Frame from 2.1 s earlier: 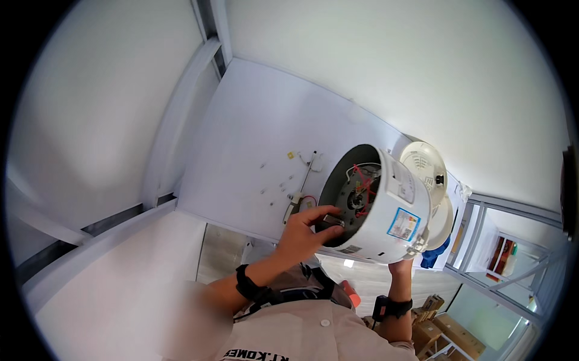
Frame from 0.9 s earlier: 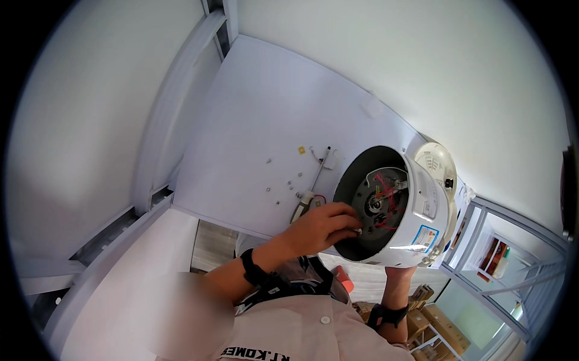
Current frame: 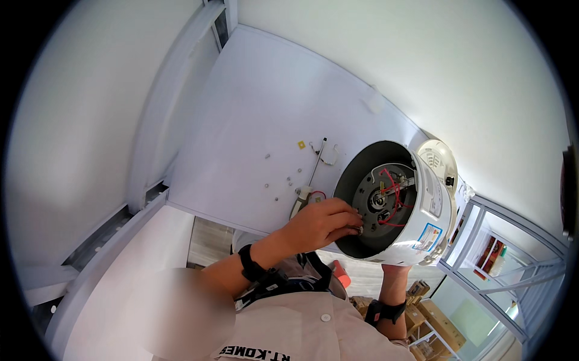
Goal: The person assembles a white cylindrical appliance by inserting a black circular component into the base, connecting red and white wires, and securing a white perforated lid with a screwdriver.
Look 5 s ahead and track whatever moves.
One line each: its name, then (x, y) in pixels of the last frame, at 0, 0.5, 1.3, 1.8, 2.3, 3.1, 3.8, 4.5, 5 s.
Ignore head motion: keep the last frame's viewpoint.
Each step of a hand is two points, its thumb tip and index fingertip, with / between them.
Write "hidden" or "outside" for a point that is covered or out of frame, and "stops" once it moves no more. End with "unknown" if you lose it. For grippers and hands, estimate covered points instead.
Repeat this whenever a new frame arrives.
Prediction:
white cylindrical rice cooker body: (393, 203) (394, 204) (386, 198) (378, 194) (373, 190) (377, 190) (384, 189) (381, 181) (379, 176)
gray-handled screwdriver: hidden hidden hidden hidden (396, 235) (393, 236) (392, 251) (390, 239) (388, 241)
white plastic rim ring: (450, 223) (449, 226) (432, 226) (416, 215) (404, 210) (401, 211) (399, 210) (395, 203) (393, 197)
left hand: (351, 233)/(358, 223) (356, 235)/(360, 225) (347, 227)/(354, 219) (323, 210)/(335, 207) (315, 205)/(330, 200) (330, 204)/(327, 183) (325, 184)/(320, 183) (334, 174)/(321, 165) (323, 162)/(315, 155)
right hand: (419, 237)/(406, 222) (415, 237)/(407, 225) (411, 235)/(407, 225) (405, 235)/(406, 222) (407, 226)/(398, 221) (386, 244)/(400, 228) (388, 257)/(403, 244) (408, 234)/(392, 230) (381, 253)/(393, 233)

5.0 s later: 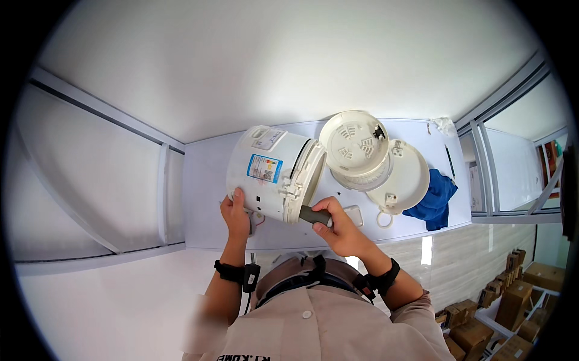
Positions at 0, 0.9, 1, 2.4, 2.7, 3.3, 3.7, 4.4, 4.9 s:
white cylindrical rice cooker body: (274, 175) (306, 178) (305, 178) (294, 174) (292, 173) (294, 175) (296, 177) (299, 177) (302, 180)
gray-handled screwdriver: (313, 216) (284, 205) (280, 201) (265, 195) (267, 194) (274, 193) (273, 201) hidden hidden
white plastic rim ring: (305, 182) (306, 175) (306, 175) (294, 173) (292, 172) (294, 175) (296, 177) (299, 177) (302, 180)
left hand: (236, 188)/(244, 188) (256, 190)/(283, 182) (256, 190)/(284, 183) (282, 200)/(270, 181) (283, 204)/(270, 175) (288, 215)/(272, 185) (294, 223)/(279, 199) (304, 224)/(284, 216) (302, 228)/(282, 220)
right hand: (314, 229)/(313, 207) (270, 220)/(278, 194) (268, 217)/(277, 192) (277, 197)/(259, 178) (276, 204)/(267, 187) (282, 208)/(263, 187) (279, 213)/(271, 197) (291, 201)/(289, 185) (282, 208)/(282, 188)

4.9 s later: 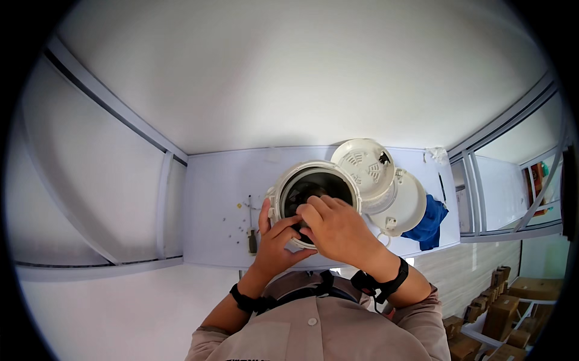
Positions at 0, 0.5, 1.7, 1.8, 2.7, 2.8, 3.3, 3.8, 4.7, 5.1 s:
gray-handled screwdriver: hidden hidden hidden hidden hidden hidden hidden (310, 222) (369, 214) (366, 209)
left hand: (313, 248)/(295, 241) (313, 251)/(295, 243) (312, 252)/(296, 244) (313, 250)/(298, 244) (314, 250)/(297, 242) (314, 250)/(296, 242) (311, 249)/(293, 241) (311, 245)/(293, 236) (312, 240)/(294, 232) (322, 243)/(313, 234)
right hand: (303, 230)/(306, 212) (305, 238)/(307, 223) (304, 238)/(309, 224) (309, 236)/(315, 223) (310, 245)/(306, 231) (312, 242)/(309, 229) (304, 233)/(312, 224) (310, 228)/(311, 207) (357, 215)/(365, 202) (356, 212)/(357, 201)

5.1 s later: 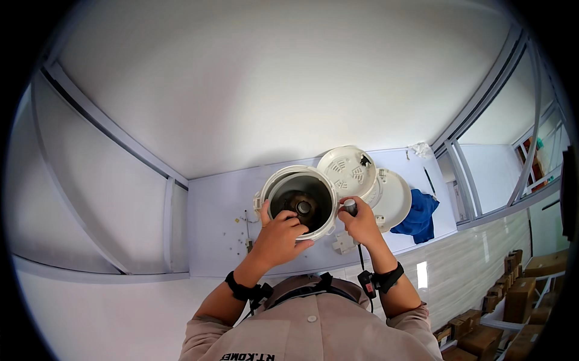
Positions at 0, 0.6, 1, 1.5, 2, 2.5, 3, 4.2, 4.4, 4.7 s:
gray-handled screwdriver: (350, 208) (349, 209) (330, 205) (290, 175) (242, 167) (245, 156) (245, 158) (271, 196) (315, 197) (354, 205)
white plastic rim ring: (299, 203) (292, 194) (276, 191) (237, 191) (228, 196) (233, 195) (231, 196) (253, 189) (271, 190) (295, 197)
white curved carrying handle: hidden (300, 202) (305, 210) (263, 189) (239, 198) (239, 188) (238, 190) (256, 191) (279, 193) (307, 198)
left hand: (311, 244)/(302, 237) (296, 239)/(289, 234) (282, 238)/(277, 231) (259, 227)/(249, 226) (250, 229)/(242, 229) (255, 228)/(247, 229) (253, 225)/(249, 228) (270, 230)/(264, 228) (283, 230)/(276, 228) (309, 239)/(306, 231)
right hand: (341, 213)/(341, 203) (341, 217)/(337, 202) (318, 210)/(319, 196) (275, 183)/(272, 160) (229, 174)/(233, 148) (229, 162)/(236, 147) (232, 165)/(232, 157) (266, 206)/(263, 193) (297, 185)/(292, 174) (344, 179)/(333, 167)

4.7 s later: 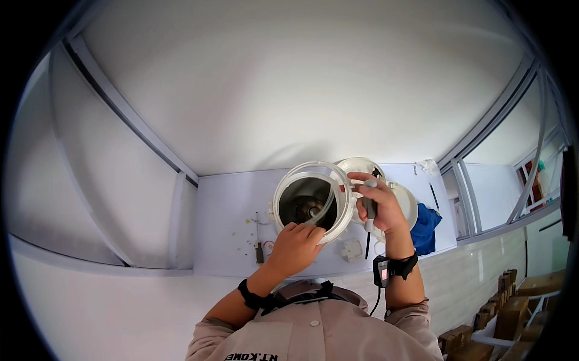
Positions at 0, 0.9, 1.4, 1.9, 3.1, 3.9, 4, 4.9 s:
gray-handled screwdriver: (369, 214) (360, 224) (411, 207) (420, 230) (352, 217) (349, 219) (348, 218) (344, 216)
white plastic rim ring: (312, 202) (313, 198) (311, 200) (311, 208) (313, 209) (308, 212) stops
white curved carrying handle: (327, 204) (329, 208) (391, 153) (425, 192) (419, 200) stops
left hand: (322, 244)/(320, 236) (324, 246)/(321, 234) (322, 244)/(320, 232) (323, 248)/(324, 239) (323, 248)/(315, 242) (305, 227)/(315, 204) (304, 226)/(314, 204) (300, 228)/(312, 203)
right hand: (362, 189)/(351, 177) (353, 219)/(337, 186) (399, 194)/(407, 193) (412, 222)/(417, 219) (337, 219)/(350, 207) (336, 220)/(345, 205) (336, 220)/(346, 205) (333, 221)/(341, 206)

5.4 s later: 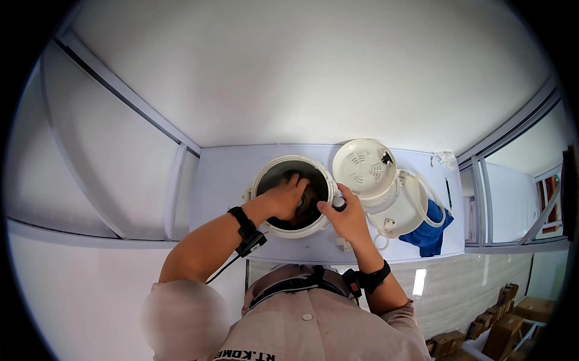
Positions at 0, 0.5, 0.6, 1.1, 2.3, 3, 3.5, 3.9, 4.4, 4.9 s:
gray-handled screwdriver: (338, 204) (340, 210) (345, 209) (356, 205) hidden (366, 216) (368, 238) (355, 225) (359, 213) hidden
white plastic rim ring: (293, 196) (295, 198) (298, 198) (301, 199) (308, 200) (305, 201) (303, 202) (302, 201) (304, 201) (309, 200)
left hand: (292, 213)/(304, 182) (299, 218)/(309, 183) (308, 212)/(315, 178) (247, 202)/(263, 202) (258, 201)/(274, 201) (258, 202)/(272, 200) (255, 201)/(269, 201) (253, 201)/(268, 201) (255, 200)/(271, 200) (262, 202)/(277, 201)
right hand: (322, 204)/(338, 181) (323, 207)/(330, 189) (327, 203)/(338, 187) (352, 197)/(361, 178) (342, 210)/(343, 193) (369, 221)/(381, 204) (374, 242)/(383, 243) (354, 234)/(363, 233) (306, 218)/(298, 191) (308, 224)/(294, 184)

